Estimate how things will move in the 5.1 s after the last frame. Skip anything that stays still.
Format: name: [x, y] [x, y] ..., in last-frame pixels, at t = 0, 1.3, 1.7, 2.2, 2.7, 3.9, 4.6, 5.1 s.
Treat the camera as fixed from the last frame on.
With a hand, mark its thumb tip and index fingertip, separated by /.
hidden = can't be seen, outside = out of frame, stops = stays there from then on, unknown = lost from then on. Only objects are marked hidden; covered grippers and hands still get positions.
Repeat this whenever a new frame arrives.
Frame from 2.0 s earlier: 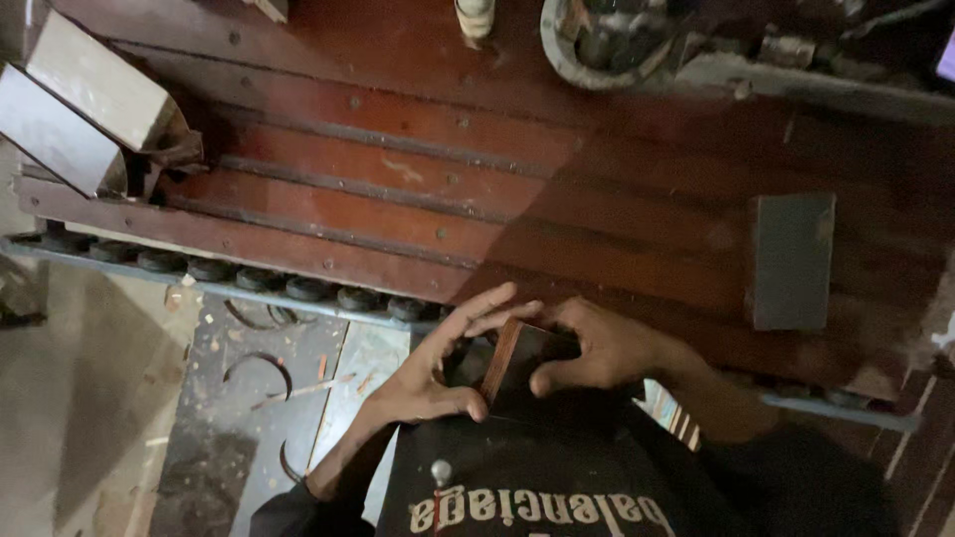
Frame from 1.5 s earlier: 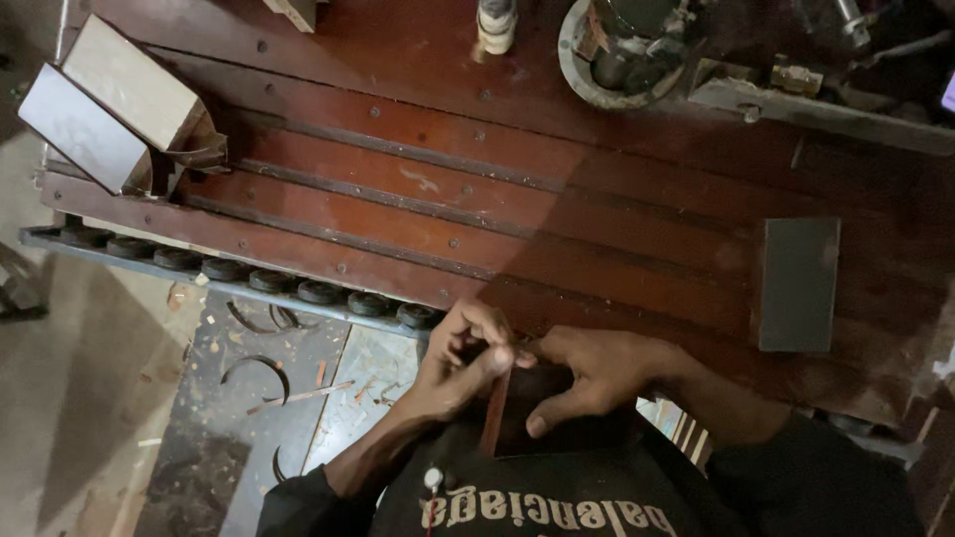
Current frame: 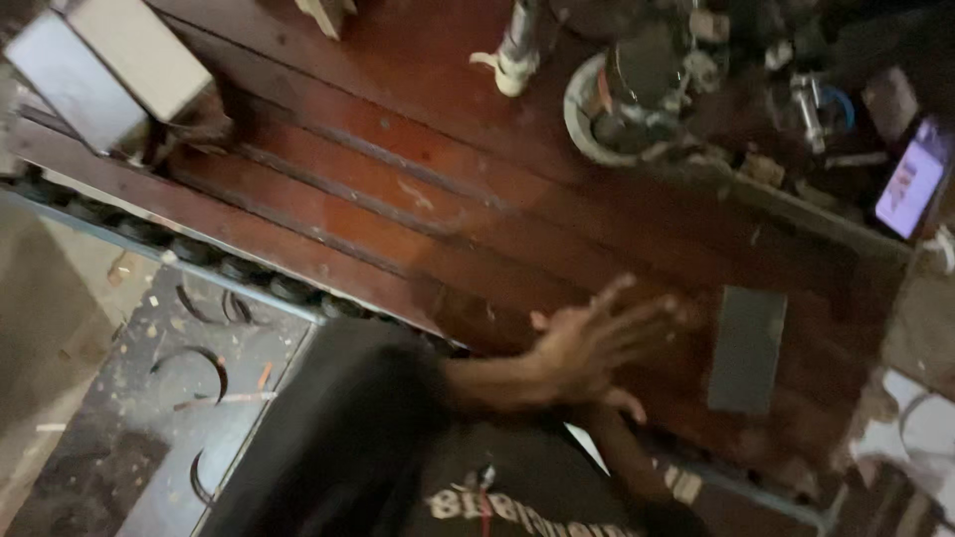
dark brown laminated board: hidden [478, 270] [494, 269] [540, 272] [453, 230] outside stops
cream laminated board: [142, 52] [142, 52] [142, 52] [142, 52] [142, 52] [442, 150] [550, 243] [550, 243]
left hand: [632, 402]/[653, 312] [629, 350]/[658, 267] [490, 220]/[526, 171] [529, 225]/[523, 179] [346, 231]/[327, 177] [147, 176]/[168, 153] [500, 283]/[520, 259] [525, 367]/[544, 294]
right hand: [534, 347]/[559, 315] [513, 324]/[528, 278] [495, 287]/[504, 258] [527, 300]/[555, 236] [467, 239]/[488, 211] [483, 154]/[492, 165] [497, 385]/[550, 330] [525, 347]/[569, 258]

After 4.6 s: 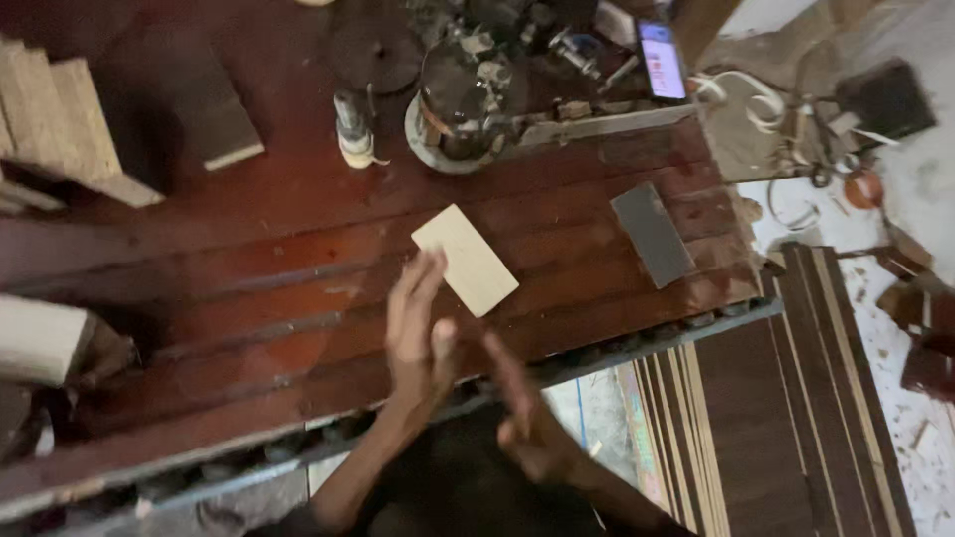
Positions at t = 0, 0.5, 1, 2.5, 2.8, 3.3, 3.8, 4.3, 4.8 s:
cream laminated board: [466, 260] [466, 260] [441, 239] [480, 236] [496, 236] [489, 235] [489, 235] [489, 235] [491, 243]
left hand: [447, 314]/[449, 285] [511, 359]/[485, 298] [352, 302]/[355, 288] [447, 263]/[424, 244] [461, 263]/[439, 247] [451, 271]/[427, 246] [454, 276]/[428, 252] [453, 277]/[427, 253] [454, 272]/[432, 247]
right hand: [501, 390]/[508, 320] [501, 342]/[484, 258] [448, 278]/[460, 230] [469, 265]/[471, 222] [482, 268]/[479, 226] [520, 187]/[527, 168] [566, 59]/[573, 43] [563, 83]/[570, 79] [479, 260]/[483, 220]

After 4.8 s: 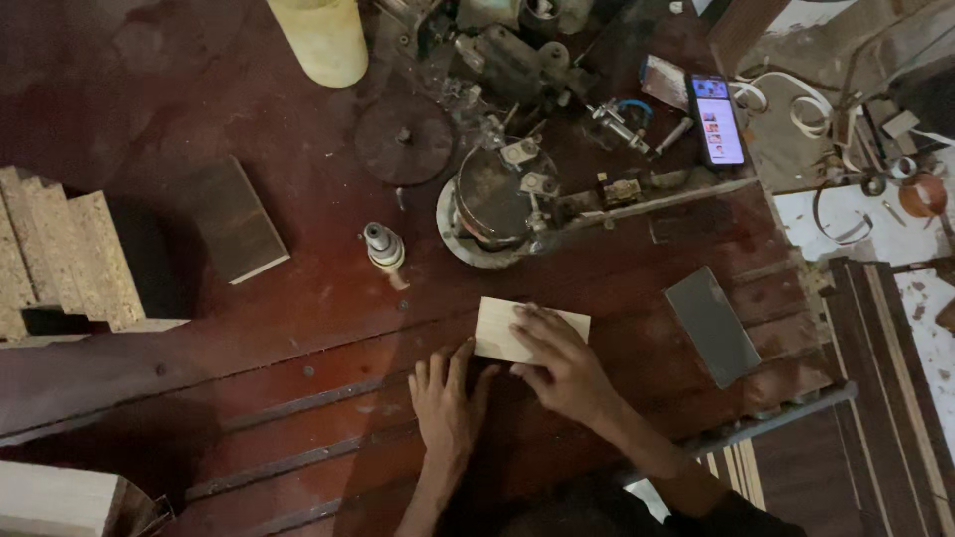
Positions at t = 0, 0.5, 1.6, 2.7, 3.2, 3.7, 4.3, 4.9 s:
cream laminated board: [531, 334] [531, 337] [535, 337] [537, 369] [514, 356] [520, 363] [552, 373] [553, 373]
curved brown edge-banding strip: hidden hidden [432, 245] [368, 390] hidden hidden hidden hidden
left hand: [491, 365]/[468, 339] [490, 365]/[464, 341] [488, 364]/[467, 341] [347, 402]/[347, 402] unknown
right hand: [519, 357]/[523, 314] [582, 49]/[594, 28] [532, 359]/[529, 320] [519, 399]/[537, 352] [498, 386]/[506, 347] [501, 391]/[511, 352] [539, 395]/[553, 361] [537, 396]/[553, 361]

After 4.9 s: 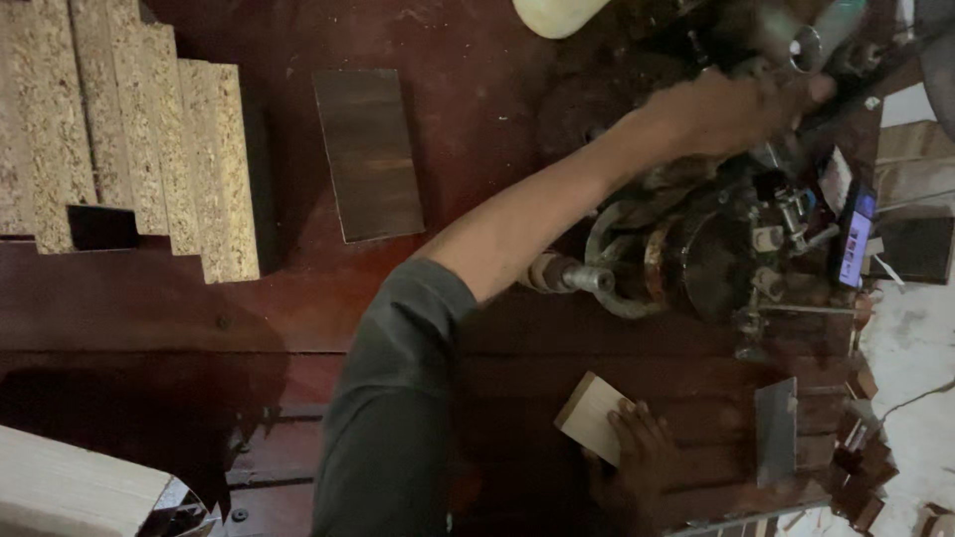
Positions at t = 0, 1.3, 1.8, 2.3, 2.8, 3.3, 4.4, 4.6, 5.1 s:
cream laminated board: [609, 422] [570, 371] [577, 368] [606, 372] [529, 306] [460, 328] [447, 254] [441, 302] [509, 424]
left hand: [809, 106]/[772, 98] [877, 149]/[856, 95] [531, 388]/[522, 356] [554, 378]/[543, 359] [472, 274]/[469, 258] [410, 311]/[403, 294] [423, 275]/[451, 194] [447, 326]/[437, 222] outside
right hand: [586, 440]/[616, 412] [551, 400]/[577, 361] [538, 389]/[570, 348] [573, 389]/[595, 356] [494, 333]/[511, 299] [438, 369]/[431, 336] [654, 476]/[657, 453] [645, 482]/[649, 451] [549, 455]/[575, 404]

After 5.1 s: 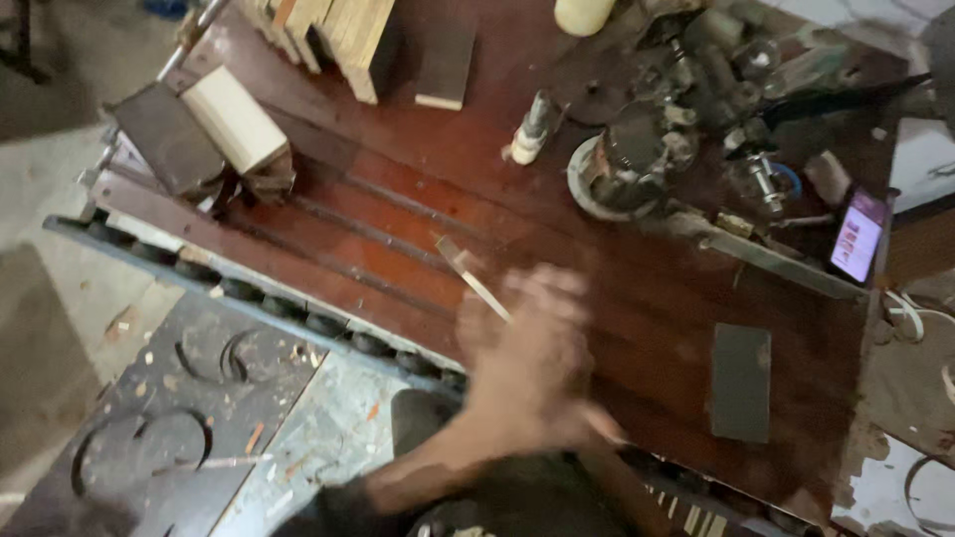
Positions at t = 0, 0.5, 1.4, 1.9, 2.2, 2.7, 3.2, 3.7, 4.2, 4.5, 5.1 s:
cream laminated board: [492, 301] [496, 317] [488, 310] [480, 311] [509, 320] [567, 504] [556, 482] [555, 354] [573, 359] [577, 361] [560, 359]
left hand: [607, 404]/[571, 287] [542, 274]/[523, 187] [544, 268]/[548, 192] [604, 336]/[607, 239] [576, 365]/[595, 322] [515, 497]/[539, 433] [534, 409]/[533, 416] [532, 367]/[550, 329] [547, 360]/[553, 341] [552, 364]/[553, 335] [698, 444]/[735, 345]
right hand: [517, 341]/[553, 310] [520, 341]/[534, 321] [512, 337]/[520, 331] [507, 341]/[512, 314] [550, 332]/[557, 314] [554, 512]/[534, 464] [569, 477]/[557, 434] [548, 382]/[583, 276] [632, 334]/[669, 279] [659, 351]/[710, 306] [578, 386]/[590, 361]

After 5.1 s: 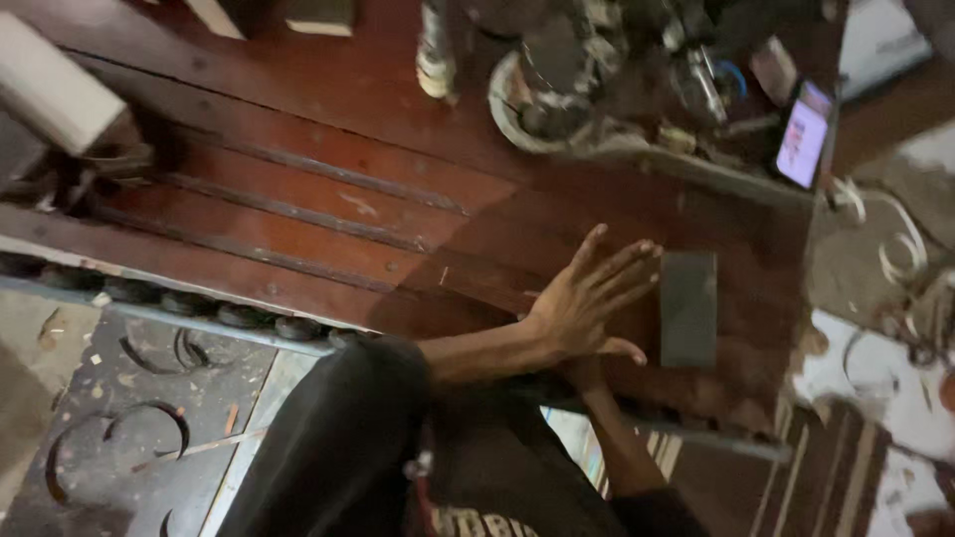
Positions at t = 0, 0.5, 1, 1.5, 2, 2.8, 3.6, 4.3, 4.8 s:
cream laminated board: [507, 301] [497, 298] [490, 293] [503, 289] [498, 300] [474, 297] [477, 285] [467, 284] [542, 316]
left hand: [642, 372]/[675, 267] [559, 269]/[545, 162] [620, 385]/[672, 274] [660, 387]/[686, 294] [527, 265]/[509, 166] [385, 313]/[340, 190] [620, 347]/[635, 255] [593, 329]/[592, 209] [500, 322]/[510, 269]
right hand: [528, 326]/[538, 298] [526, 309]/[538, 284] [524, 325]/[531, 302] [525, 317]/[526, 299] [526, 309]/[526, 289] [504, 317]/[517, 295] [494, 324]/[499, 280] [503, 305]/[504, 282] [540, 302]/[550, 268]

